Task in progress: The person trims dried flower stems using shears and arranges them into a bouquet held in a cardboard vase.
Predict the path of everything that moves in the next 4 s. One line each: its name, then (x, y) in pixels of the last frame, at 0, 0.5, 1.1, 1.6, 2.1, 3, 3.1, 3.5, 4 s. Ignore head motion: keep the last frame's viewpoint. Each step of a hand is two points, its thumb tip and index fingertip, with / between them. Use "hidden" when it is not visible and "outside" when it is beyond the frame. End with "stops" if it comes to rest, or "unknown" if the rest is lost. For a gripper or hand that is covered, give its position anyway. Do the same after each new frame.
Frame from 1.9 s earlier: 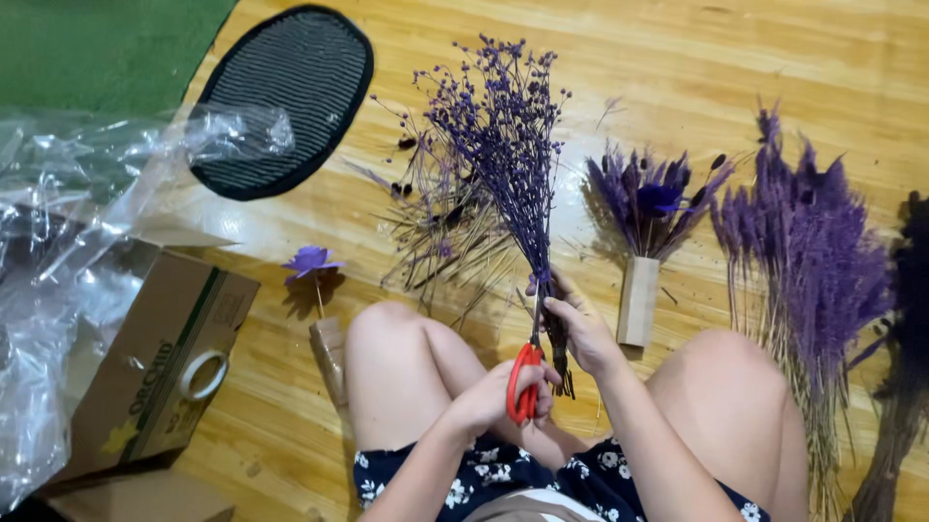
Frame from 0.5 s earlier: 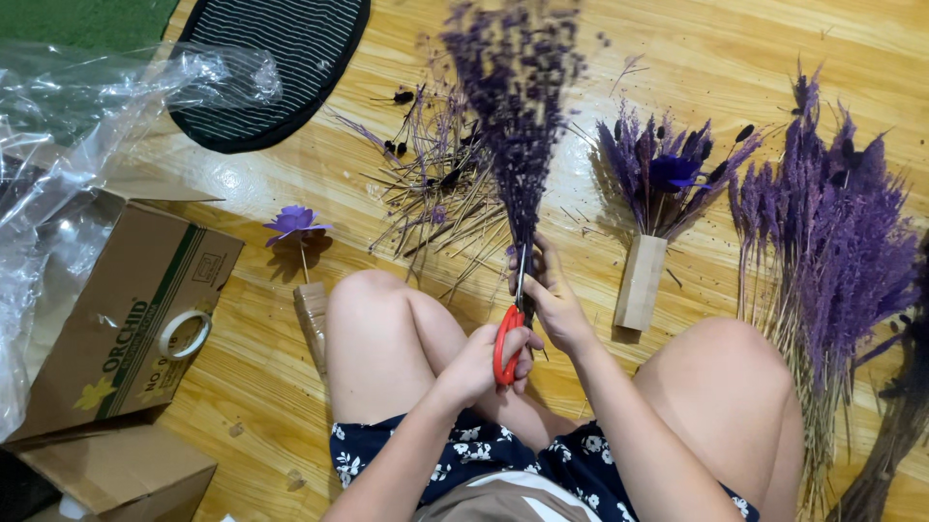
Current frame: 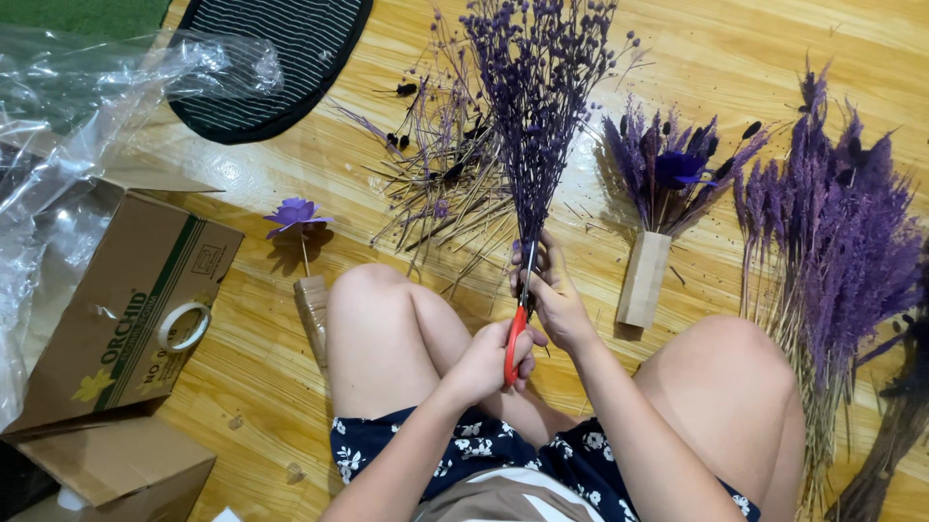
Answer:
red-handled scissors: (520, 322) (514, 364) (529, 389) (530, 381) (520, 372) (495, 211) (500, 210) (499, 210) (503, 216)
bunch of purple dried stems with round buds: (534, 152) (554, 151) (557, 161) (553, 165) (537, 163) (521, 149) stops
small purple stem tie: (528, 246) (548, 232) (558, 226) (555, 227) (549, 235) (531, 239) (535, 238) (534, 244) (535, 247)
left hand: (534, 338)/(540, 346) (530, 372)/(544, 387) (539, 402)/(551, 414) (543, 395)/(551, 410) (530, 391)/(543, 410) (535, 218)/(505, 205) (536, 217)/(507, 205) (534, 218)/(506, 205) (538, 221)/(509, 212)
right hand: (523, 273)/(536, 229) (544, 258)/(551, 215) (557, 251)/(559, 215) (552, 255)/(553, 216) (547, 261)/(546, 222) (527, 250)/(538, 238) (532, 247)/(542, 238) (545, 244)/(543, 242) (544, 247)/(541, 244)

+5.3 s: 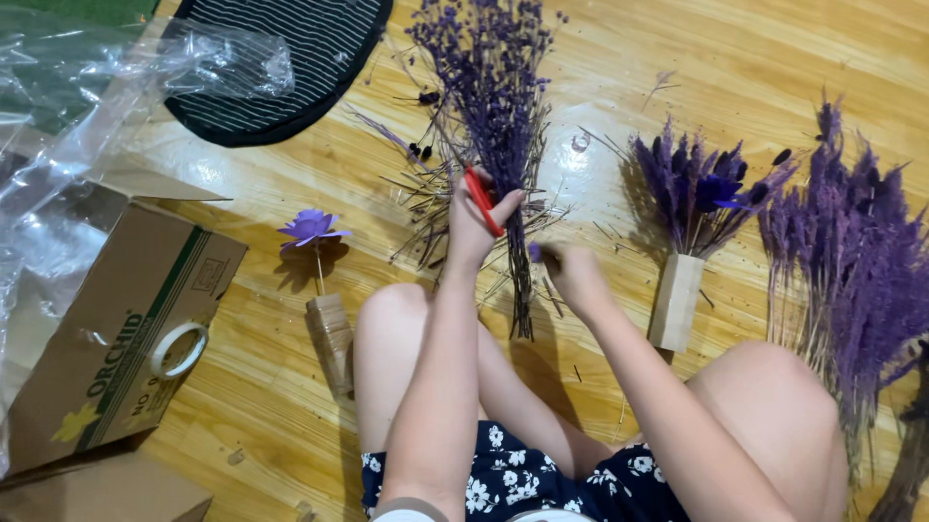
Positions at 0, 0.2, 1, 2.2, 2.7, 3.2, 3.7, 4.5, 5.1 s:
red-handled scissors: (476, 188) (481, 191) (476, 189) (496, 197) (485, 192) (486, 205) (477, 204) (501, 204) (459, 191)
bunch of purple dried stems with round buds: (501, 138) (506, 141) (504, 136) (516, 125) (494, 128) (516, 113) (482, 124) (520, 124) (469, 112)
small purple stem tie: (536, 252) (546, 270) hidden (588, 144) (561, 159) stops
left hand: (520, 193)/(485, 180) (524, 195)/(490, 182) (518, 193)/(487, 180) (534, 205)/(506, 187) (521, 187)/(490, 180) (539, 189)/(510, 178) (530, 196)/(499, 175) (549, 210)/(541, 187) (505, 194)/(488, 173)
right hand: (542, 255)/(533, 252) (547, 271)/(546, 261) (520, 213)/(519, 210) (562, 170)/(585, 144) (547, 212)/(544, 205) (547, 282)/(566, 251) (554, 277)/(581, 251) (527, 290)/(527, 280) (536, 271)/(527, 262)

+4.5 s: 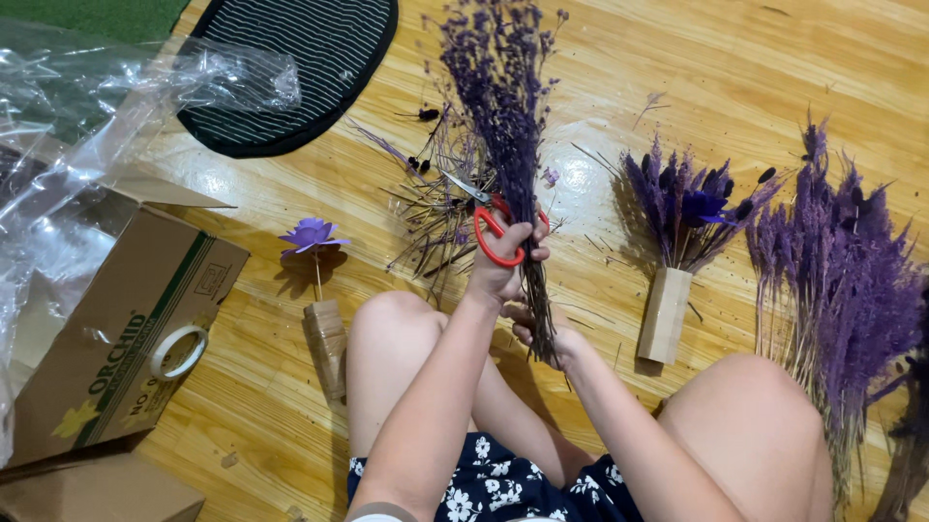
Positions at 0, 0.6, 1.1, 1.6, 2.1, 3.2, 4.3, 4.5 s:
red-handled scissors: (491, 220) (452, 207) (466, 209) (425, 204) (490, 224) (503, 239) (496, 205) (480, 191)
bunch of purple dried stems with round buds: (511, 145) (461, 132) (473, 145) (424, 128) (514, 160) (517, 186) (532, 182) (528, 178)
left hand: (536, 227)/(529, 204) (496, 211)/(480, 190) (508, 210)/(496, 187) (470, 190)/(455, 167) (526, 226)/(498, 211) (542, 245)/(514, 232) (490, 235)/(485, 207) (456, 206)/(461, 189)
right hand: (517, 304)/(517, 294) (526, 286)/(518, 277) (515, 295)/(513, 289) (524, 298)/(528, 290) (527, 296)/(525, 289) (535, 278)/(540, 265) (543, 267)/(553, 249) (539, 273)/(550, 253)

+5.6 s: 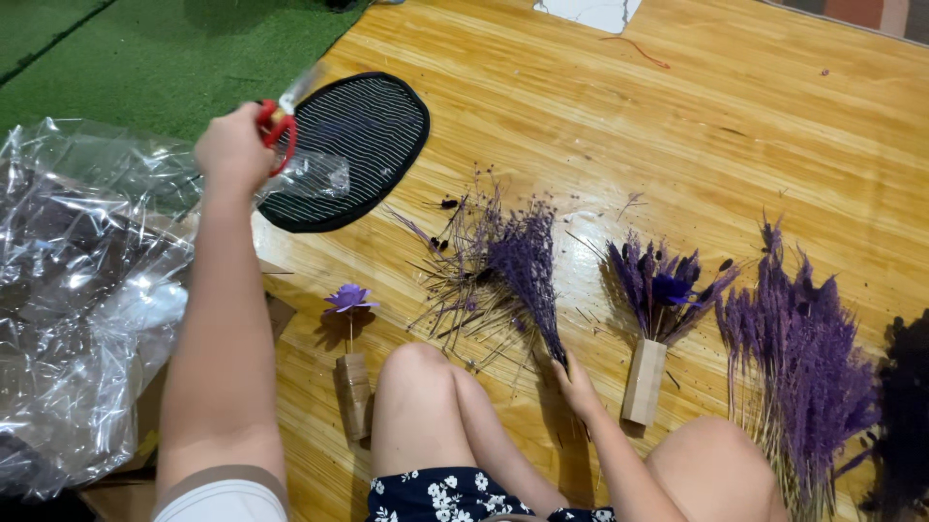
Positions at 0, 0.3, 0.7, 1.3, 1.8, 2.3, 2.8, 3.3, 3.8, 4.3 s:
red-handled scissors: (279, 119) (296, 162) (437, 285) (468, 329) (448, 338) (451, 341) (471, 326) (489, 380) (477, 374) (467, 373)
thin purple budded sprig: hidden (410, 68) (482, 160) (479, 245) (479, 249) (479, 253) (484, 261) (489, 266) (484, 267) (480, 267)
left hand: (272, 155)/(268, 132) (342, 181)/(315, 164) (480, 285)/(463, 276) (503, 325)/(481, 319) (484, 334)/(461, 331) (489, 339)/(468, 334) (509, 325)/(485, 317) (513, 390)/(519, 401) (498, 379)/(504, 394) (486, 376)/(489, 391)
right hand: (550, 357)/(556, 341) (546, 359)/(557, 339) (542, 358)/(559, 334) (498, 347)/(503, 327) (522, 341)/(522, 323) (515, 344)/(521, 330) (504, 362)/(504, 351) (506, 348)/(506, 339) (495, 353)/(494, 345) (485, 350)/(483, 341)

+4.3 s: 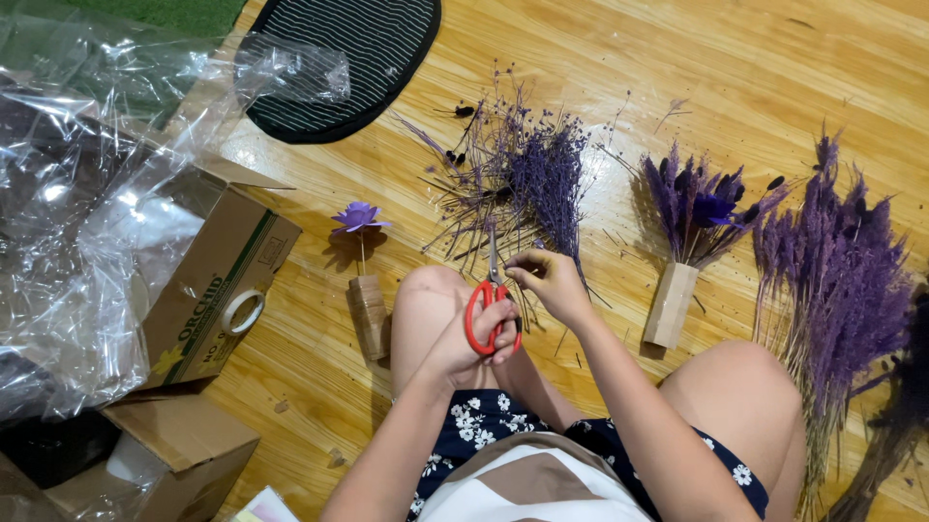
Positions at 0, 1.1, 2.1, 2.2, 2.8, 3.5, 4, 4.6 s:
red-handled scissors: (492, 297) (523, 325) (659, 281) (663, 281) (656, 303) (651, 326) (649, 326) (640, 312)
purple bouquet in a cardboard vase: (688, 248) (688, 248) (701, 246) (707, 247) (737, 260) (725, 280) (715, 281) (697, 264)
left hand: (513, 301)/(516, 316) (527, 336)/(528, 338) (680, 303)/(647, 280) (685, 301)/(652, 277) (695, 326)/(671, 298) (691, 332)/(661, 314) (681, 333)/(654, 311) (632, 287)/(644, 291)
right hand: (509, 273)/(506, 263) (512, 215)/(512, 204) (746, 284)/(765, 276) (753, 282)/(770, 274) (776, 276)/(787, 272) (756, 273)/(756, 270) (739, 283)/(750, 277) (742, 275)/(750, 273)

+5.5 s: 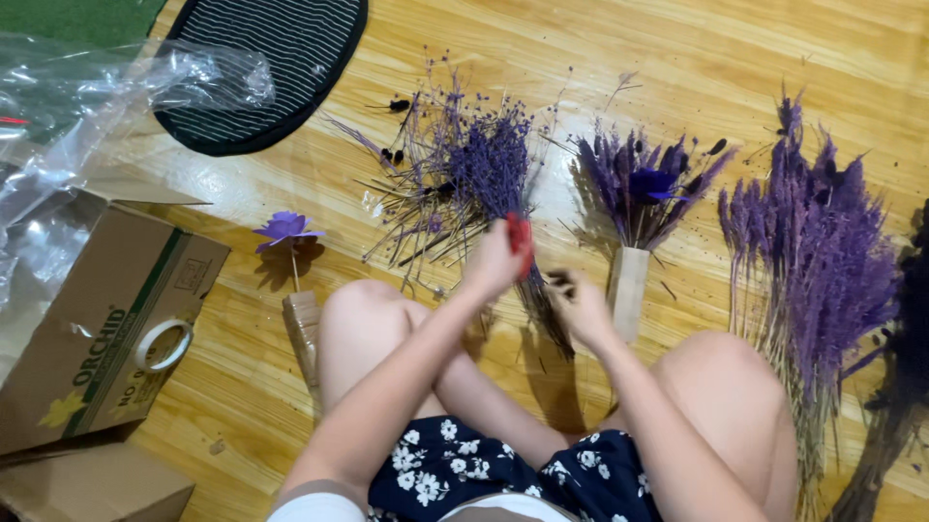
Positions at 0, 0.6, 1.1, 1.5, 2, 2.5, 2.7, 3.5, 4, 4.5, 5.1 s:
red-handled scissors: (518, 239) (472, 213) (454, 221) (421, 174) (353, 140) (221, 98) (281, 112) (445, 246) (446, 264) (497, 358) (496, 329)
bunch of purple dried stems with round buds: (501, 188) (486, 180) (465, 190) (436, 158) (364, 148) (235, 93) (298, 96) (459, 192) stops
branched purple budded sprig: hidden hidden hidden hidden (519, 207) (560, 204) (561, 195) (569, 115) (540, 137) (548, 123) (535, 142)
left hand: (536, 248)/(522, 244) (513, 223)/(474, 217) (482, 233)/(455, 221) (448, 197)/(427, 181) (360, 170)/(346, 156) (224, 140)/(219, 104) (308, 154)/(299, 121) (481, 235)/(460, 231) (476, 262)/(459, 254) (517, 366)/(522, 371) (519, 336)/(523, 346)
right hand: (545, 289)/(547, 273) (510, 282)/(527, 265) (508, 270)/(503, 259) (538, 258)/(524, 253) (564, 258)/(551, 255) (619, 272)/(608, 260) (615, 278)/(600, 272) (544, 273)/(549, 251) (491, 240)/(490, 230) (506, 216)/(504, 206) (495, 235)/(495, 219)

